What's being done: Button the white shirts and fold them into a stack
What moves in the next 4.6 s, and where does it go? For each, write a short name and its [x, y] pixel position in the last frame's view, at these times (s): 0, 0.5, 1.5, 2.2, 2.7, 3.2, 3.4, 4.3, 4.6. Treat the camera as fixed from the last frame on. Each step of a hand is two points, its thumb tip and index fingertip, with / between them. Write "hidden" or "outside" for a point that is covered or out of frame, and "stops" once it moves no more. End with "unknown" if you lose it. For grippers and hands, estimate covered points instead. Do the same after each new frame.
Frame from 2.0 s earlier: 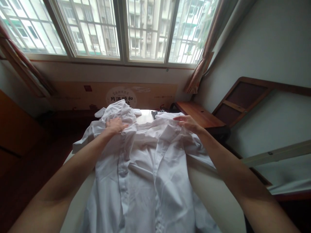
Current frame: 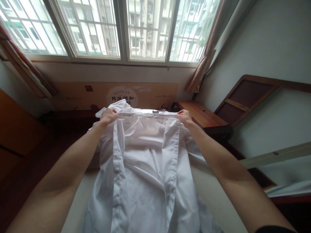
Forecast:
white button-up shirt: [145, 168] [147, 170] [154, 175] [151, 173] [148, 178] [148, 169] [149, 168] [152, 167] [153, 169]
left hand: [118, 117]/[117, 115] [147, 122]/[148, 121] [146, 194]/[151, 166] outside [114, 143]/[112, 137] [124, 129]/[121, 128] [124, 126]/[124, 127] [138, 129]/[139, 125] [136, 136]/[135, 134]
right hand: [176, 116]/[177, 114] [152, 127]/[149, 119] [164, 188]/[157, 166] outside [156, 147]/[153, 141] [160, 127]/[162, 124] [169, 120]/[169, 118] [167, 121]/[169, 118] [171, 125]/[172, 122]

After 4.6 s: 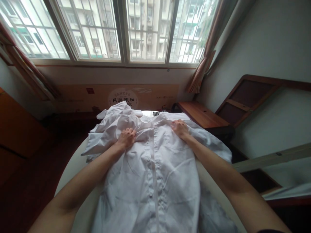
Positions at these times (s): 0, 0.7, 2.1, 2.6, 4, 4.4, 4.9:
white button-up shirt: [154, 171] [154, 174] [154, 177] [151, 178] [152, 177] stops
left hand: [136, 138]/[135, 136] [142, 178]/[138, 179] unknown
right hand: [171, 126]/[172, 124] [167, 175]/[169, 176] [167, 127]/[167, 127] [163, 120]/[162, 119] [152, 133]/[150, 134] [158, 131]/[157, 129] [154, 129]/[152, 129]

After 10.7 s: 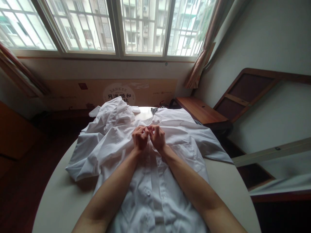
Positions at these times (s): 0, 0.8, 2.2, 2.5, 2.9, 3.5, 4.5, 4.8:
white button-up shirt: [153, 177] [153, 177] [153, 183] stops
left hand: [147, 129]/[149, 131] [145, 129]/[147, 125] [142, 135]/[142, 128] [146, 141]/[145, 138] [147, 141]/[146, 141] [146, 140]/[144, 141] stops
right hand: [150, 129]/[151, 131] [153, 126]/[156, 124] [160, 132]/[156, 128] [151, 141]/[152, 139] [152, 143]/[153, 142] [152, 142]/[152, 142] [151, 138]/[149, 138] [149, 140]/[147, 139]

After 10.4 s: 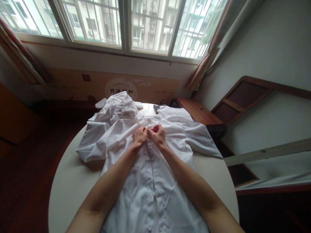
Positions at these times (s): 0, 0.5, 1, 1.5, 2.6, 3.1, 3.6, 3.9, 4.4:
left hand: [146, 129]/[148, 132] [146, 131]/[146, 131] [146, 130]/[144, 131] [147, 127]/[147, 127] [148, 147]/[148, 148] [148, 146]/[146, 147] stops
right hand: [150, 130]/[153, 130] [154, 133]/[156, 130] [166, 131]/[164, 132] [164, 127]/[163, 127] [158, 148]/[160, 146] [153, 145]/[152, 146] [152, 146]/[149, 146] stops

